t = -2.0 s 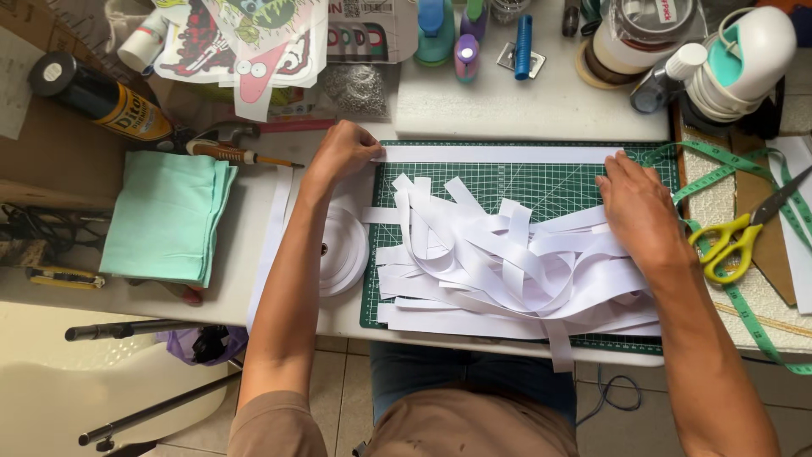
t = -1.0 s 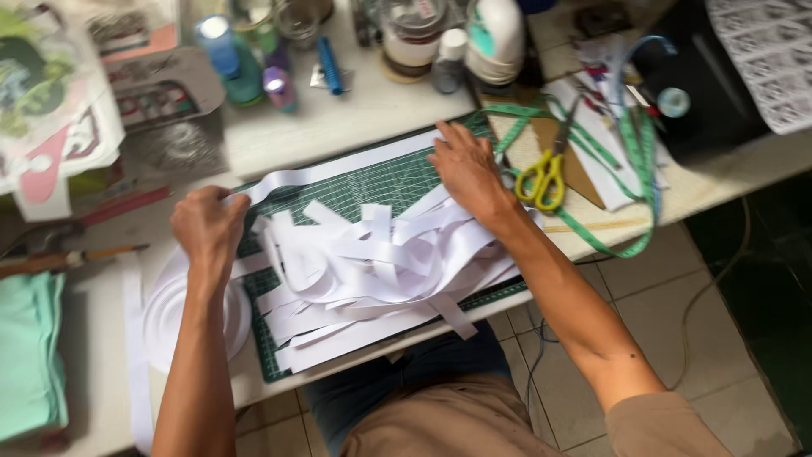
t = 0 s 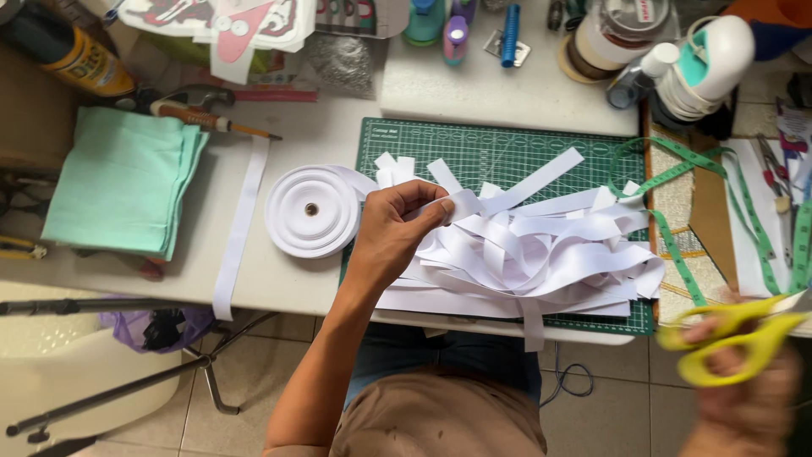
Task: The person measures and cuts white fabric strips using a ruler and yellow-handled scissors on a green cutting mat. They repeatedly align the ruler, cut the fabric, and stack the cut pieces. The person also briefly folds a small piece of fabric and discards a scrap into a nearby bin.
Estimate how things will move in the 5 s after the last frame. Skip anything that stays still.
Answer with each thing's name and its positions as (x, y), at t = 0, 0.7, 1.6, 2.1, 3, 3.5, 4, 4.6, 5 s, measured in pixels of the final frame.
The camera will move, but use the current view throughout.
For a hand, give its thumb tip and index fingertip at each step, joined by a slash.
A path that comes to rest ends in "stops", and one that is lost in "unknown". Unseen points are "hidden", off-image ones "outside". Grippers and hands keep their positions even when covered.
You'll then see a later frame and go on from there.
yellow-handled scissors: (774, 320) (501, 303) (486, 291) (485, 289) (519, 229) (599, 210) (646, 135) (552, 160) (551, 158)
white fabric strip: (501, 201) (495, 189) (492, 190) (491, 189) (486, 183) stops
white fabric strip: hidden hidden hidden hidden (473, 259) (497, 237) (490, 144) (474, 137) (476, 138)
roll of white fabric ribbon: (312, 211) (312, 211) (312, 211) (312, 211) (312, 211) (316, 215) (321, 227) stops
left hand: (451, 205)/(452, 206) (454, 215)/(458, 204) (454, 231)/(452, 219) (449, 228)/(448, 217) (481, 259)/(475, 239) (458, 231)/(451, 227) (370, 117)/(367, 119) (377, 125)/(374, 125) (377, 126)/(373, 125)
right hand: (709, 349)/(727, 318) (505, 356)/(483, 318) (474, 335)/(472, 308) (475, 337)/(475, 314) (484, 272)/(496, 233) (550, 247)/(565, 216) (621, 167)/(647, 138) (557, 187)/(574, 155) (544, 190)/(574, 153)

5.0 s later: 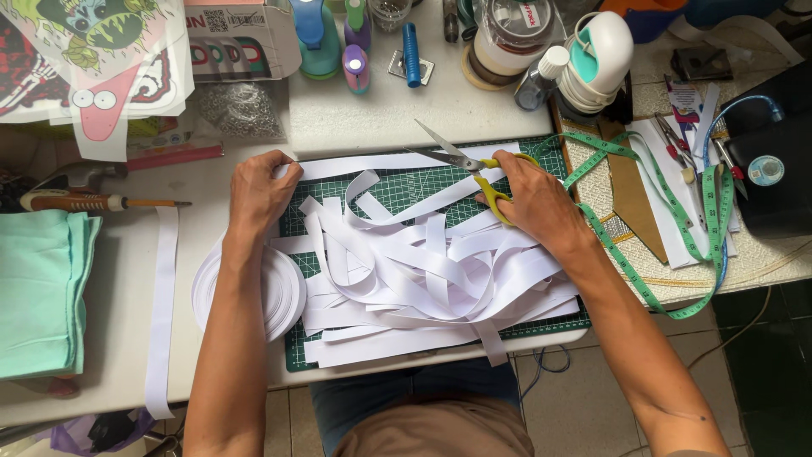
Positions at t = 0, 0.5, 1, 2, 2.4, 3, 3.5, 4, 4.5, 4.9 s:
yellow-handled scissors: (476, 166) (475, 165) (475, 166) (476, 160) (475, 159) (505, 172) (427, 315) (417, 310) stops
white fabric strip: (400, 160) (400, 160) (399, 160) (400, 161) (402, 160) (399, 189) (386, 205) stops
left hand: (295, 165)/(292, 164) (294, 166)/(291, 165) (295, 163)/(289, 163) (285, 166)/(284, 167) (286, 166)/(281, 169) (308, 202)/(313, 202) (360, 255)/(365, 245) (366, 270)/(363, 255) stops
right hand: (476, 199)/(496, 158) (477, 198)/(494, 157) (480, 198)/(496, 159) (474, 191)/(496, 156) (473, 192)/(495, 159) (494, 215)/(519, 176) (433, 364)/(414, 330) (417, 358)/(407, 331) (410, 357)/(407, 336) (412, 360)/(411, 339)

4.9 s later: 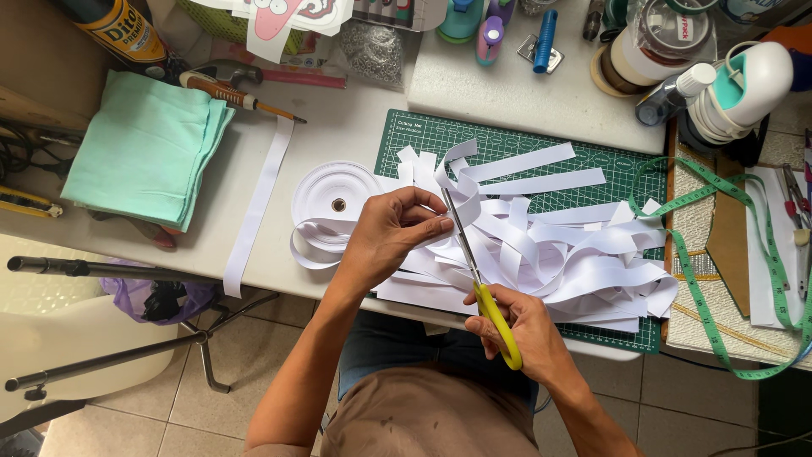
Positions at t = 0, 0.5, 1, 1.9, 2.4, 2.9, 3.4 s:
yellow-handled scissors: (477, 281) (536, 264) (574, 255) (534, 205) (666, 171) (659, 144) (582, 173)
white fabric strip: (488, 169) (481, 162) (494, 172) (475, 184) stops
left hand: (448, 222)/(446, 213) (417, 167)/(421, 153) (460, 211)/(472, 200) (480, 259)/(494, 194) (430, 237)/(424, 219) (430, 130)/(424, 129) (436, 134)/(427, 134)
right hand: (464, 323)/(464, 306) (518, 297)/(514, 282) (549, 289)/(545, 274) (504, 251)/(516, 214) (603, 219)/(623, 187) (628, 178)/(658, 155) (577, 186)/(597, 156)

